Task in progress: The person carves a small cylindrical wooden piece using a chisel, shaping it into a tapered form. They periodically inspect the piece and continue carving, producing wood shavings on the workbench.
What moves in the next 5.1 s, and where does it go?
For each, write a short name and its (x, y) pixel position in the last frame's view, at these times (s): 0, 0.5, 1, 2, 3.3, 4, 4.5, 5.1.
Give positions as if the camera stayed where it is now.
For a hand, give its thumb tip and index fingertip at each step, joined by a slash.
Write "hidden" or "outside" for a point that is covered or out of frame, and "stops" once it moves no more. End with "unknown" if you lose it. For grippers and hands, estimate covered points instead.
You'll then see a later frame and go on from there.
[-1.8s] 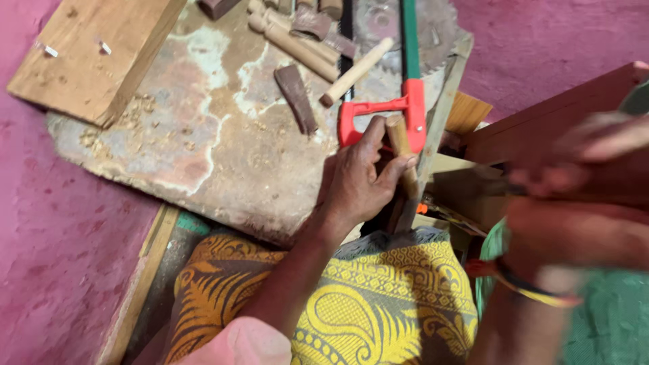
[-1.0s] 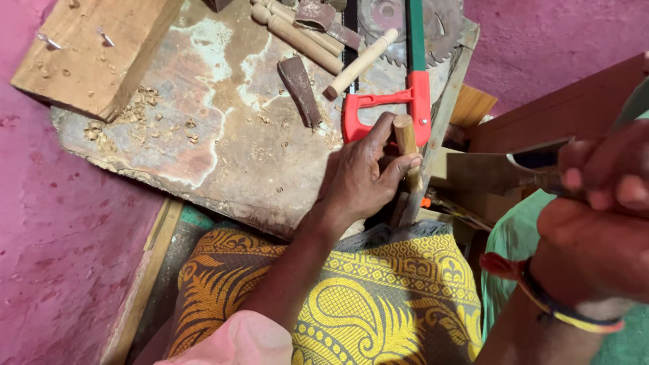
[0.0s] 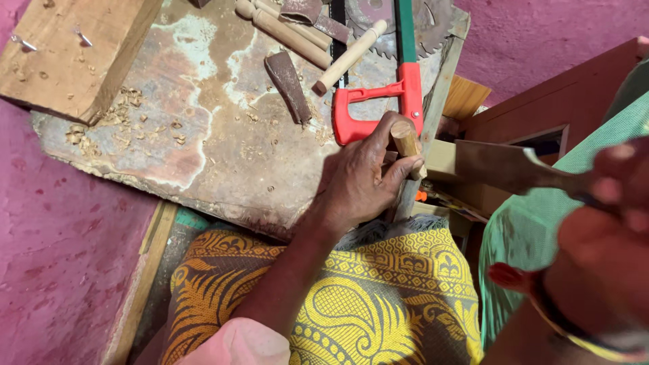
wide chisel with wooden handle: (568, 182) (497, 164) (510, 170) (540, 174) (518, 169) (502, 170) (511, 162) (466, 149)
light wooden dowel: (410, 149) (409, 147) (411, 148) (411, 149) (404, 154) (403, 154) (400, 147) (317, 125)
left hand: (417, 159)/(405, 132) (424, 158)/(408, 133) (424, 159)/(409, 128) (417, 166)/(408, 136) (412, 169)/(408, 138) (415, 169)/(407, 141) (414, 156)/(399, 135) (293, 76)/(341, 77)
right hand: outside/(576, 194) (622, 216)/(540, 154) outside/(559, 159) outside/(562, 165) outside/(561, 151) outside/(561, 153) (636, 171)/(571, 169) (574, 145)/(552, 162)

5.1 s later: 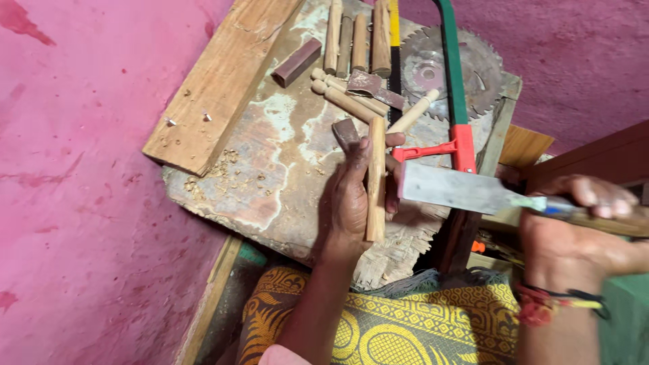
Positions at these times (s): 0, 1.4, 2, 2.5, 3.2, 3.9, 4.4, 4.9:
wide chisel with wooden handle: (527, 203) (401, 140) (351, 167) (392, 144) (405, 141) (411, 140) (419, 141) (439, 138)
light wooden dowel: (376, 179) (287, 179) (326, 190) (363, 161) (374, 155) (380, 153) (390, 150) (411, 144)
small heap of wood shavings: (221, 172) (221, 172) (221, 172) (229, 159) (240, 161) (242, 155) hidden hidden
left hand: (357, 140)/(398, 139) (261, 152)/(280, 140) (258, 173)/(224, 154) (277, 190)/(214, 172) (287, 165)/(216, 162) (263, 158)/(219, 134) (314, 142)/(312, 125) (346, 143)/(313, 110)
right hand: outside/(631, 221) (404, 179)/(404, 166) (321, 217)/(331, 199) (356, 186)/(362, 172) (366, 178)/(372, 162) (370, 177)/(373, 166) (380, 173)/(379, 147) (402, 165)/(398, 153)

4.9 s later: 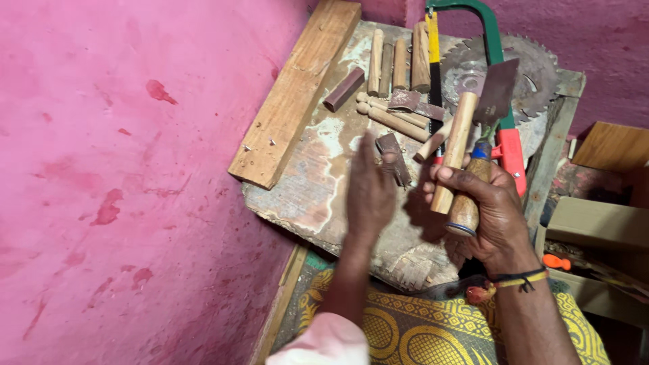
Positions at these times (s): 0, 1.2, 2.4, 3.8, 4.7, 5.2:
wide chisel with wooden handle: (483, 145) (532, 139) (528, 141) (526, 149) (530, 147) (541, 146)
light wooden dowel: (454, 152) (500, 141) (496, 144) (497, 152) (501, 149) (509, 146)
folded brown sandpaper piece: (393, 158) (393, 158) hidden (339, 153) (304, 178) (370, 171)
small heap of wood shavings: hidden (391, 174) hidden (393, 175) (393, 175) (405, 179)
left hand: (393, 156)/(363, 129) (433, 194)/(355, 156) (412, 145)/(402, 136) (340, 165)/(329, 157) (312, 194)/(293, 182) (381, 184)/(362, 168)
right hand: (445, 172)/(443, 161) (487, 161)/(483, 151) (485, 161)/(479, 152) (487, 168)/(484, 159) (493, 164)/(489, 156) (501, 162)/(498, 150)

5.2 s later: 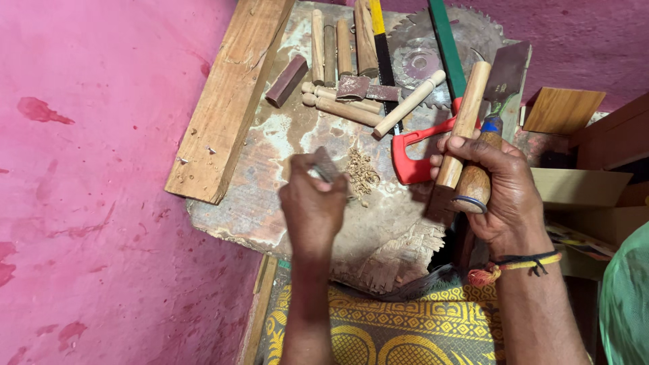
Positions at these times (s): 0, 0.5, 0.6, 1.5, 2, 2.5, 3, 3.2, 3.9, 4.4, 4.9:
wide chisel with wooden handle: (494, 122) (468, 123) (429, 133) (310, 195) (293, 213) (320, 202) (337, 255) (337, 271) (348, 293) stops
light wooden dowel: (463, 125) (439, 133) (400, 148) (276, 212) (264, 224) (258, 214) (265, 204) (261, 199) (258, 202) stops
folded brown sandpaper piece: (326, 166) (328, 132) stops
left hand: (339, 179)/(317, 164) (326, 137)/(300, 126) (339, 141)/(346, 133) (318, 264)/(259, 220) (292, 268)/(276, 224) (295, 241)/(249, 218) (302, 231)/(263, 211) (295, 226)/(262, 205) (293, 224)/(258, 203) (291, 231)/(259, 207) (291, 231)/(259, 210)
right hand: (457, 143)/(453, 130) (428, 154)/(426, 150) (394, 171)/(395, 160) (302, 242)/(306, 227) (284, 254)/(293, 240) (316, 236)/(317, 210) (347, 288)/(347, 248) (358, 308)/(354, 267) (370, 332)/(369, 298) stops

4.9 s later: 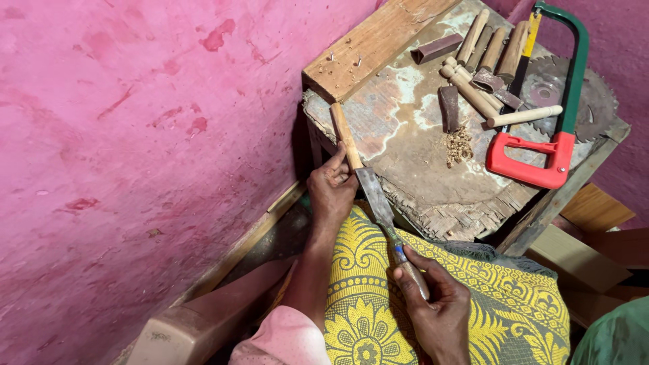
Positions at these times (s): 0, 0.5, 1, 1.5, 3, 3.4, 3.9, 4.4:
left hand: (359, 172)/(341, 142) (356, 172)/(340, 143) (360, 170)/(340, 141) (358, 172)/(343, 147) (352, 178)/(343, 150) (351, 177)/(345, 149) (347, 180)/(340, 152) (353, 174)/(350, 151)

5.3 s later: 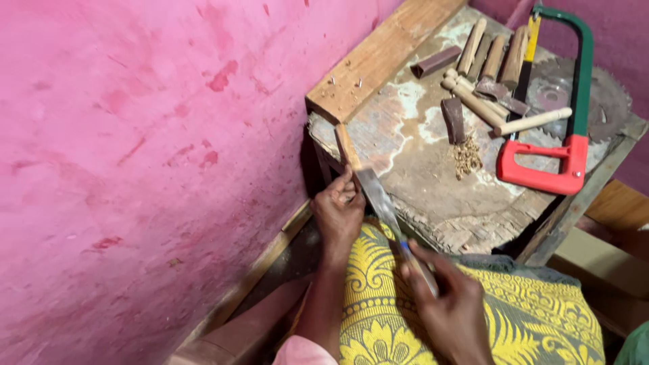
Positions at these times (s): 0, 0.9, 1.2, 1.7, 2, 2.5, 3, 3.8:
wide chisel with wooden handle: (399, 238) (407, 259) (409, 263) (407, 258) (398, 255) (397, 236) (407, 258) (407, 263)
right hand: (410, 274)/(413, 251) (418, 301)/(424, 277) (422, 302)/(424, 278) (419, 296)/(421, 273) (406, 288)/(408, 268) (402, 264)/(402, 245) (417, 296)/(421, 271) (420, 301)/(422, 277)

